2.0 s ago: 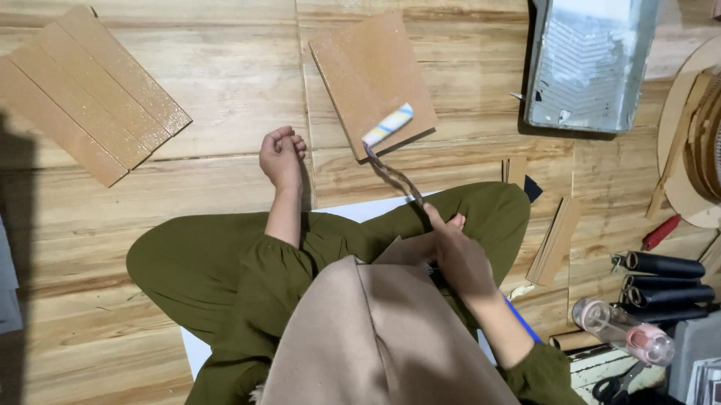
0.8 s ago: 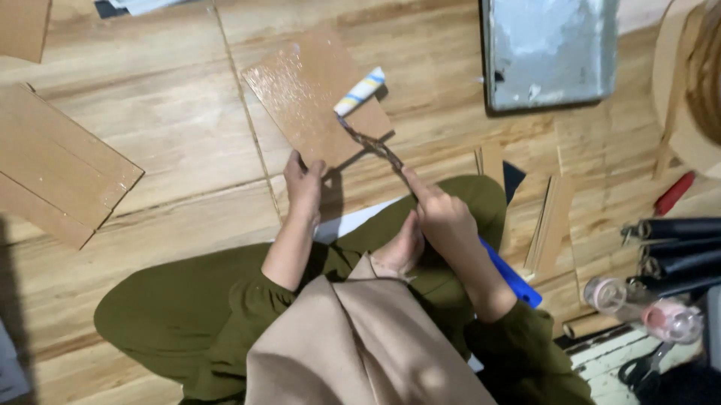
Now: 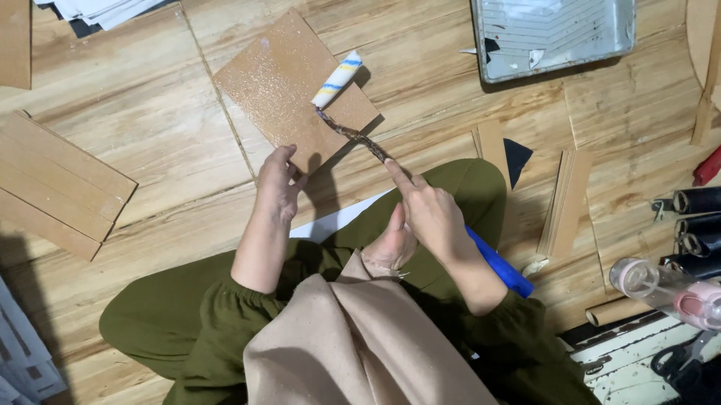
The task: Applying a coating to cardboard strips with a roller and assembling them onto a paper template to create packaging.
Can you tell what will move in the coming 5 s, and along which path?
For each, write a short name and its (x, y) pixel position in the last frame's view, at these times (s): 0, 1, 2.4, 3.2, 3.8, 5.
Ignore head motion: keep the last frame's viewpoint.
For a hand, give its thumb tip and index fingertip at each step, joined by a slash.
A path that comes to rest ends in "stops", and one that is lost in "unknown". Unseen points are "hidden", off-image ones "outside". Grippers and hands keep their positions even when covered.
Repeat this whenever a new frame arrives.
paint roller with blue handle: (389, 163) (569, 17) (532, 68) (529, 94) (379, 165) (345, 130)
brown cardboard panel: (295, 92) (95, 126) (126, 402) stops
left hand: (294, 146)/(281, 150) (78, 232)/(83, 226) (391, 216)/(416, 222) (388, 216)/(410, 214) (324, 194)/(282, 158) (315, 187)/(290, 158)
right hand: (412, 197)/(388, 164) (575, 42)/(568, 4) (543, 88)/(534, 59) (543, 130)/(527, 95) (408, 191)/(380, 163) (367, 159)/(345, 132)

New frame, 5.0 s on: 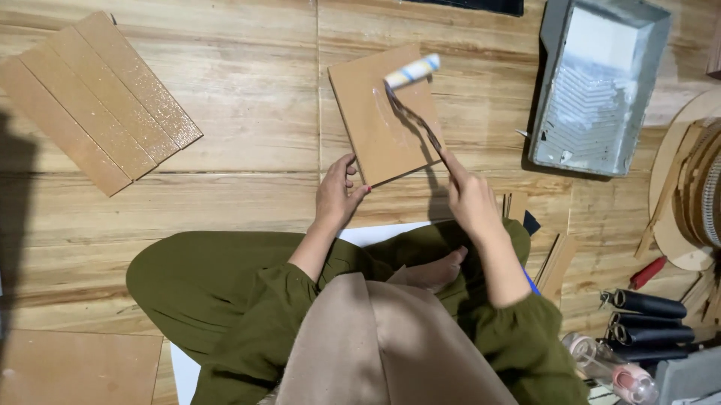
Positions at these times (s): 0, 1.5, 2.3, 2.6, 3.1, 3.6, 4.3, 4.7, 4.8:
paint roller with blue handle: (440, 150) (421, 230) (428, 231) (437, 240) (456, 229) (466, 219) (505, 222) (540, 179) (494, 192)
brown cardboard panel: (385, 115) (385, 115) (385, 115) (385, 115) (385, 115) (385, 115) (385, 115) (400, 107) (393, 110)
left hand: (368, 190)/(353, 157) (314, 161)/(311, 146) (310, 157)/(306, 144) (309, 158)/(305, 144) (307, 157)/(303, 144) (309, 158)/(306, 144) (386, 184)/(359, 164) (388, 169)/(367, 165) (385, 168)/(369, 164)
right hand: (452, 179)/(437, 151) (445, 265)/(426, 231) (448, 268)/(433, 239) (454, 277)/(439, 243) (468, 265)/(456, 231) (475, 251)/(465, 218) (518, 253)/(509, 217) (543, 217)/(540, 184) (506, 220)/(491, 189)

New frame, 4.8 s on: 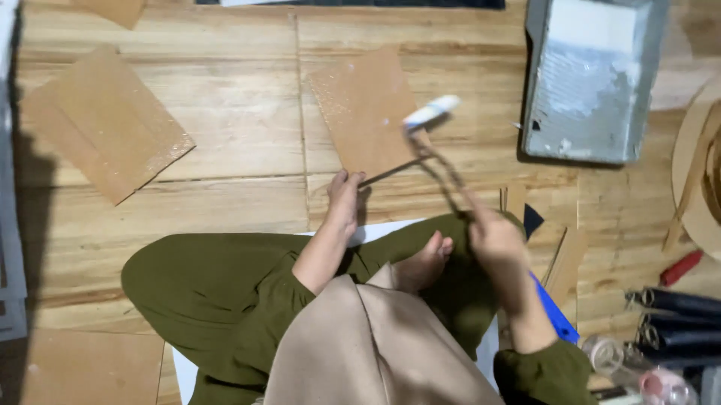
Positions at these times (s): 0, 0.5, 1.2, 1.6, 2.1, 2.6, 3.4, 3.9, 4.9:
paint roller with blue handle: (465, 194) (444, 191) (455, 186) (495, 184) (432, 153) (604, 111) (607, 200) (400, 167) (434, 175)
brown cardboard panel: (370, 116) (372, 109) (340, 79) (252, 63) (261, 70) (253, 82) stops
left hand: (362, 170)/(351, 168) (367, 158)/(355, 161) (304, 152)/(307, 140) (229, 128)/(231, 117) (280, 139)/(271, 124) (300, 163)/(299, 145) (316, 162)/(314, 147) (336, 178)/(340, 166) (342, 178)/(348, 167)
right hand: (477, 222)/(463, 191) (458, 227)/(445, 196) (473, 218)/(464, 188) (505, 215)/(503, 185) (445, 183)/(429, 154) (602, 130)/(604, 108) (610, 227)/(605, 194) (413, 198)/(399, 168) (445, 217)/(434, 182)

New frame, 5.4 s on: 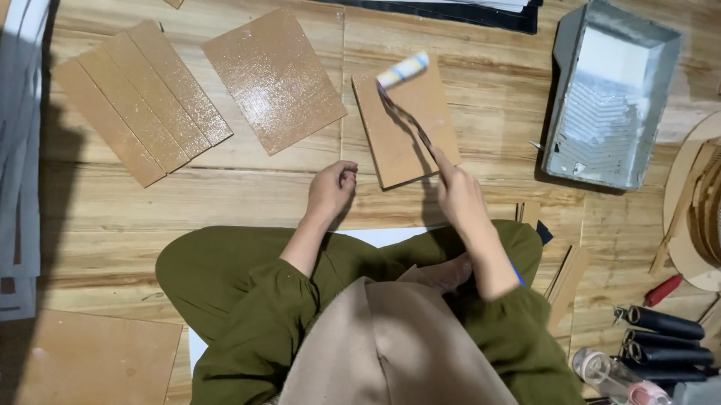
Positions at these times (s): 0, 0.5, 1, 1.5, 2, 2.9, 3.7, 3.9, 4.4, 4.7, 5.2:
paint roller with blue handle: (434, 152) (439, 146) (443, 150) (470, 233) (471, 246) (430, 226) (444, 265) (450, 234) (465, 251) (453, 153) (597, 165)
left hand: (351, 180)/(358, 170) (354, 182)/(361, 173) (361, 184)/(368, 173) (361, 178)/(369, 167) (347, 172)/(355, 161) (337, 170)/(344, 158) (326, 160)/(331, 146) (327, 161)/(332, 147) (329, 166)/(334, 151) (351, 176)/(351, 159) (382, 180)/(363, 162)
right hand: (443, 184)/(433, 154) (448, 173)/(437, 147) (454, 176)/(442, 149) (481, 267)/(470, 235) (483, 281)/(473, 247) (449, 253)/(427, 222) (461, 307)/(449, 273) (468, 267)/(453, 235) (480, 288)/(471, 253) (461, 179)/(453, 153) (592, 180)/(601, 168)

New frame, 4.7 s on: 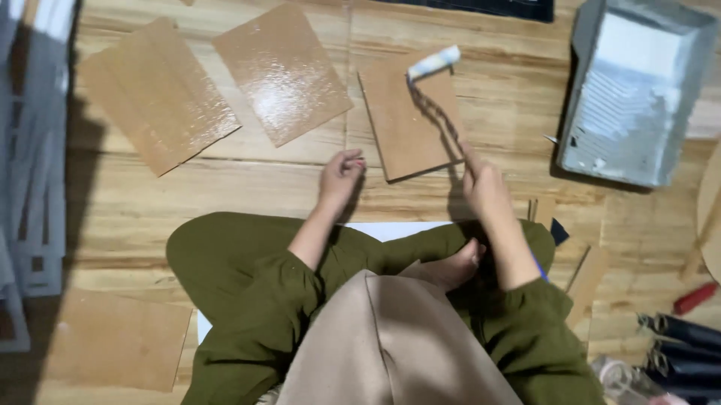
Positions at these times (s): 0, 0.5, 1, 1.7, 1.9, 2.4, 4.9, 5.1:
paint roller with blue handle: (461, 144) (619, 160) (606, 161) (599, 170) stops
stack of brown cardboard panels: (411, 116) (411, 116) (415, 119) (407, 123) (401, 125) (399, 128) hidden (632, 265)
left hand: (358, 168)/(359, 150) (390, 172)/(372, 154) (388, 159)/(372, 143) (373, 153)/(375, 157) (359, 158)/(361, 154) (359, 167)/(359, 157) (282, 53)/(279, 39) outside
right hand: (468, 171)/(460, 144) (620, 176)/(631, 162) (588, 159)/(606, 139) (482, 130)/(458, 142) (472, 134)/(452, 147) (465, 142)/(452, 138) (628, 219)/(629, 225) (553, 129)/(582, 104)

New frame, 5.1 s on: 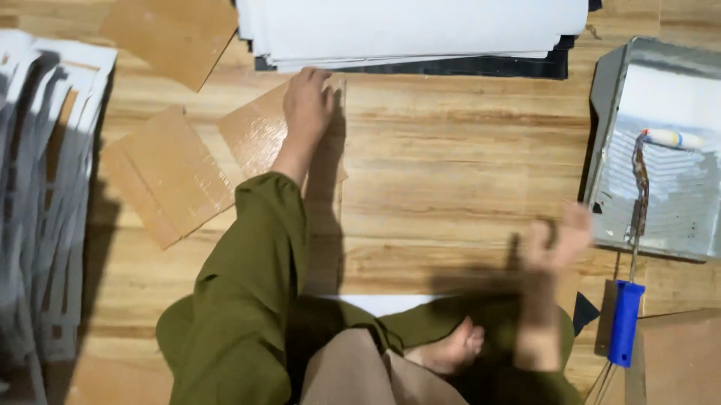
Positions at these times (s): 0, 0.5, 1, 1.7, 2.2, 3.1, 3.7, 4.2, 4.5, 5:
brown cardboard panel: (270, 137) (270, 137) (270, 137) (270, 137) (271, 144) (210, 143) (416, 232) (408, 187) (419, 177) (358, 189)
long white paper sheet: (411, 25) (402, 23) (449, 42) (531, 201) (487, 195) (411, 204) (335, 233) (386, 218) (403, 208) (430, 183)
left hand: (328, 91)/(329, 76) (382, 58)/(386, 32) (441, 90)/(442, 92) (309, 210)/(276, 206) (298, 193)/(253, 206) (172, 215)/(169, 214) (339, 306)/(330, 306) (338, 285)/(322, 245) (345, 263)/(336, 219) (321, 237)/(320, 233)
right hand: (545, 223)/(567, 202) (484, 206)/(498, 180) (513, 203)/(517, 185) (530, 226)/(574, 231) (498, 229)/(532, 218) (459, 241)/(467, 239) (465, 315)/(457, 304) (433, 234)/(430, 228) (463, 220)/(465, 212) (411, 214)/(412, 208)

